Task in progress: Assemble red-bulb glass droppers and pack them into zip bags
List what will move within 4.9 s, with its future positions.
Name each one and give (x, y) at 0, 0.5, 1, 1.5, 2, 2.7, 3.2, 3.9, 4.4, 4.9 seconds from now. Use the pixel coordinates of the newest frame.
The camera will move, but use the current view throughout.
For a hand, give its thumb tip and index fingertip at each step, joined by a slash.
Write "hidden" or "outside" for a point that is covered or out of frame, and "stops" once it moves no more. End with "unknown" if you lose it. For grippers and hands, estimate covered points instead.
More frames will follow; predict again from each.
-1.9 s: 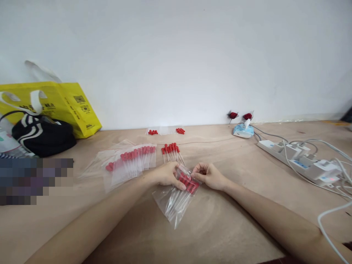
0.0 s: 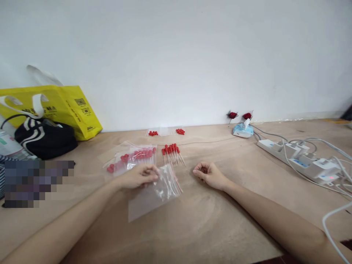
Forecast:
clear zip bag: (154, 193) (172, 187) (179, 185) (184, 183) (185, 183) (183, 183) (181, 182) (184, 184) stops
red-bulb glass dropper: (180, 154) (180, 154) (190, 152) (210, 160) (202, 168) (194, 178) (187, 181) (184, 186) stops
left hand: (160, 176)/(158, 174) (169, 203)/(179, 189) (180, 202)/(188, 188) (177, 192)/(183, 185) (175, 198)/(181, 180) (176, 196)/(181, 180) (177, 197)/(184, 183) (173, 199)/(181, 186) (171, 198)/(178, 188) (170, 198)/(179, 188)
right hand: (193, 172)/(196, 174) (182, 157)/(184, 154) (189, 152)/(189, 148) (209, 159)/(214, 148) (202, 167)/(207, 161) (201, 181)/(205, 175) (195, 180)/(196, 179) (197, 180)/(200, 186) (181, 150)/(183, 152) (178, 143)/(180, 145)

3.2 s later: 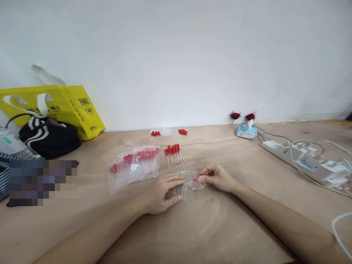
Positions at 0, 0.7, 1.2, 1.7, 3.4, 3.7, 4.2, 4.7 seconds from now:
red-bulb glass dropper: hidden hidden (180, 153) (181, 152) hidden (190, 184) stops
red-bulb glass dropper: hidden hidden hidden hidden (184, 154) (184, 154) (184, 154) (192, 150)
left hand: (181, 199)/(188, 184) (177, 200)/(185, 187) (175, 199)/(182, 189) (175, 199)/(183, 189) (177, 199)/(182, 180) (177, 199)/(183, 185) (174, 197)/(184, 187) (173, 201)/(183, 187)
right hand: (199, 181)/(200, 180) (202, 181)/(205, 187) (184, 150)/(186, 152) (181, 143)/(183, 145) unknown

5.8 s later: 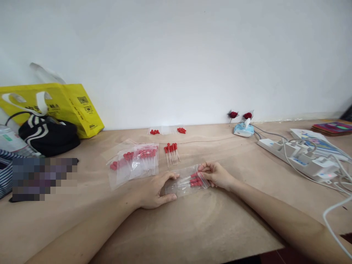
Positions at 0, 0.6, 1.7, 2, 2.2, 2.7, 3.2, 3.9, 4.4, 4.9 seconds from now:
red-bulb glass dropper: (177, 151) (177, 151) (183, 148) (184, 147) (205, 148) (206, 161) (191, 174) (187, 177) stops
left hand: (175, 198)/(180, 179) (175, 198)/(175, 186) (174, 199)/(181, 182) (175, 198)/(181, 182) (175, 198)/(181, 182) (176, 196)/(182, 178) stops

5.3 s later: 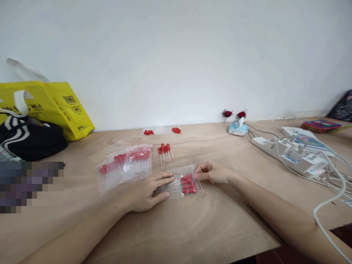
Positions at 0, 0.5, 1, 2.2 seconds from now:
red-bulb glass dropper: (170, 153) (170, 153) hidden (204, 160)
right hand: (194, 182)/(197, 180) (171, 148)/(174, 149) unknown

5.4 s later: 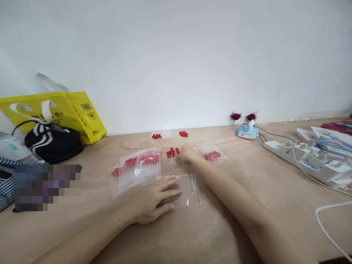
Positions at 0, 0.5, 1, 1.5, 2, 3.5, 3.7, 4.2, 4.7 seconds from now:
clear zip bag: (179, 191) (183, 188) (183, 188) (183, 188) (184, 189) (184, 187) (186, 185) stops
red-bulb glass dropper: (179, 155) (204, 156) (205, 166) (205, 166) (191, 186) (187, 188) stops
red-bulb glass dropper: hidden (175, 158) (175, 158) (175, 158) (175, 158) (192, 153) (212, 163) (208, 165) (190, 179)
left hand: (173, 204)/(182, 192) (178, 202)/(186, 190) (179, 204)/(186, 190) (179, 205)/(186, 187) (181, 205)/(188, 185) (172, 201)/(181, 191) (175, 198)/(183, 189) (175, 196)/(182, 182) (177, 196)/(183, 180)
right hand: (174, 155)/(177, 152) (201, 155)/(206, 142) (207, 160)/(215, 153) (205, 161)/(212, 157) (199, 183)/(198, 181) (195, 142)/(196, 143) (219, 149)/(221, 151) (216, 155)/(218, 160) (196, 177)/(198, 178)

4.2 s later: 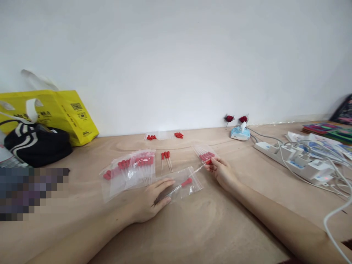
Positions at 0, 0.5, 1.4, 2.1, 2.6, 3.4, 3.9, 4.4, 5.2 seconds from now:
red-bulb glass dropper: (202, 166) (185, 181) (182, 187) (182, 187) (182, 187) hidden hidden hidden hidden
red-bulb glass dropper: (169, 160) (169, 160) (171, 160) (209, 163) (194, 173) (183, 185) hidden hidden hidden
red-bulb glass dropper: (167, 160) (167, 160) (167, 160) (167, 160) (167, 160) (167, 160) (167, 160) (178, 163) (201, 169)
right hand: (210, 156)/(212, 161) (190, 179)/(192, 180) (168, 152)/(171, 153) (219, 151)/(216, 154) (201, 165)/(201, 165) (193, 181)/(198, 187) (177, 160)/(181, 160) unknown

